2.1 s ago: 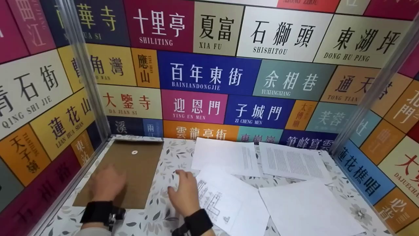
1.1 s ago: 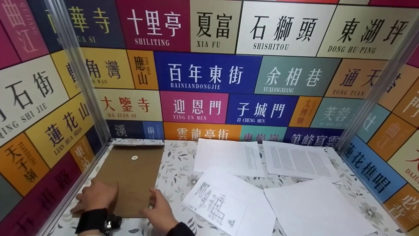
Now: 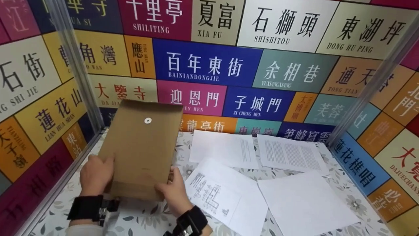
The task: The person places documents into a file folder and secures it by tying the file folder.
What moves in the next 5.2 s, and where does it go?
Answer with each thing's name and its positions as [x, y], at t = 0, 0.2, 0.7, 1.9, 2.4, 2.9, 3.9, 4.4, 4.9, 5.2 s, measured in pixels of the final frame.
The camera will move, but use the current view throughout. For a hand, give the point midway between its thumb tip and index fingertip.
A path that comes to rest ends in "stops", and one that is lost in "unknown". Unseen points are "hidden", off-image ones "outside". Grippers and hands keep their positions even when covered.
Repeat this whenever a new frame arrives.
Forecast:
brown string-tie file envelope: [142, 148] [159, 140] [189, 181] [168, 171] [127, 188] [117, 193] [112, 200] [113, 198] [119, 186] [119, 183]
left hand: [110, 153] [127, 147] [166, 161] [121, 147] [150, 169] [154, 183] [166, 180] [164, 185] [163, 174] [160, 174]
right hand: [162, 173] [182, 172] [260, 158] [217, 171] [176, 194] [180, 190] [181, 201] [177, 203] [162, 212] [160, 208]

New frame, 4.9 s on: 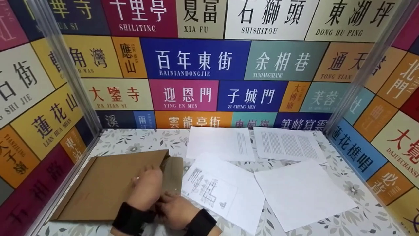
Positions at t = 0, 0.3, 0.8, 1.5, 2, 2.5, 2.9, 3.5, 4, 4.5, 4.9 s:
white sheet with technical drawing: [223, 190] [223, 190] [223, 190] [223, 190] [218, 192] [216, 190] [221, 188] [217, 158] [199, 162] [198, 160] [175, 141]
left hand: [159, 171] [155, 171] [163, 176] [193, 183] [203, 202] [201, 202] [201, 189] [199, 166] [182, 159] [177, 156] [156, 151]
right hand: [159, 208] [157, 204] [167, 207] [224, 166] [232, 173] [232, 174] [233, 164] [243, 142] [230, 146] [239, 148] [221, 171]

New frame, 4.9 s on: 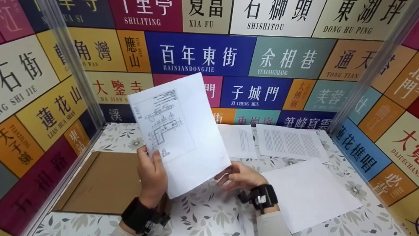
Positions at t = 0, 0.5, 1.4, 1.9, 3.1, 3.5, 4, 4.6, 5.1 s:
brown string-tie file envelope: [119, 182] [119, 182] [119, 182] [120, 182] [122, 178] [127, 178] [133, 181] [136, 180] [143, 180]
white sheet with technical drawing: [179, 134] [174, 131] [211, 150] [214, 170] [213, 169] [202, 169] [194, 177] [193, 179] [193, 183]
left hand: [159, 145] [157, 147] [165, 163] [170, 183] [167, 164] [169, 161] [179, 166] [180, 164] [187, 168]
right hand: [223, 167] [209, 152] [246, 144] [245, 150] [245, 155] [234, 154] [208, 161] [212, 166] [201, 172]

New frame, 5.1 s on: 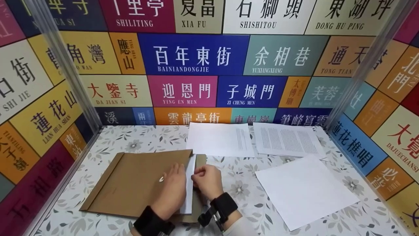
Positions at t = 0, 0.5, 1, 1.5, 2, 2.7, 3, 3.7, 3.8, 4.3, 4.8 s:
white sheet with a few lines of text: [220, 140] [220, 140] [220, 140] [220, 140] [220, 140] [220, 140] [218, 137] [220, 136] [219, 136] [230, 122] [225, 136]
left hand: [184, 168] [186, 172] [194, 183] [194, 177] [209, 173] [208, 147] [206, 144] [206, 152] [206, 151] [203, 137] [181, 126]
right hand: [198, 172] [199, 172] [216, 165] [220, 163] [255, 151] [242, 146] [239, 149] [243, 147] [246, 144] [258, 134] [264, 140]

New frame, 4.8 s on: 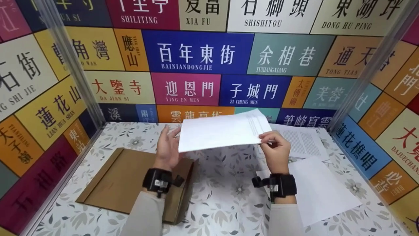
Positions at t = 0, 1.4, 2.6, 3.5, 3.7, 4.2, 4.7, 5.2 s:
brown string-tie file envelope: [137, 182] [137, 182] [136, 179] [143, 173] stops
white sheet with a few lines of text: [225, 131] [223, 150] [232, 166] [234, 164] [230, 160] [220, 156] [207, 161] [200, 167]
left hand: [183, 123] [181, 133] [185, 170] [190, 159] [190, 159] [188, 156] [187, 159] [188, 156]
right hand: [266, 140] [263, 139] [266, 146] [268, 142] [267, 142] [254, 143] [243, 145] [219, 153]

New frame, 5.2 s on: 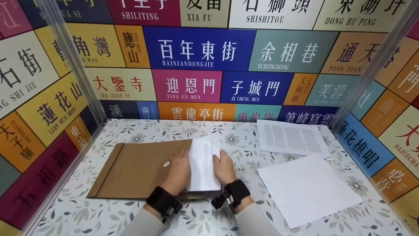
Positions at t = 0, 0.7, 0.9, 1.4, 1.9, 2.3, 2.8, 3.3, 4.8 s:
brown string-tie file envelope: [145, 168] [149, 171] [152, 172] [152, 174] [156, 175] stops
white sheet with a few lines of text: [201, 164] [202, 169] [202, 171] [204, 174] [205, 170] hidden hidden hidden hidden
blank white sheet: [308, 187] [308, 187] [308, 187] [308, 187] [308, 187] [308, 187] [308, 187] [308, 187] [298, 193]
left hand: [189, 153] [195, 156] [199, 158] [197, 167] [201, 167] [207, 172] [204, 173] [212, 163] [263, 164]
right hand: [220, 150] [216, 160] [212, 163] [214, 166] [210, 166] [210, 168] [227, 159] [243, 145] [324, 173]

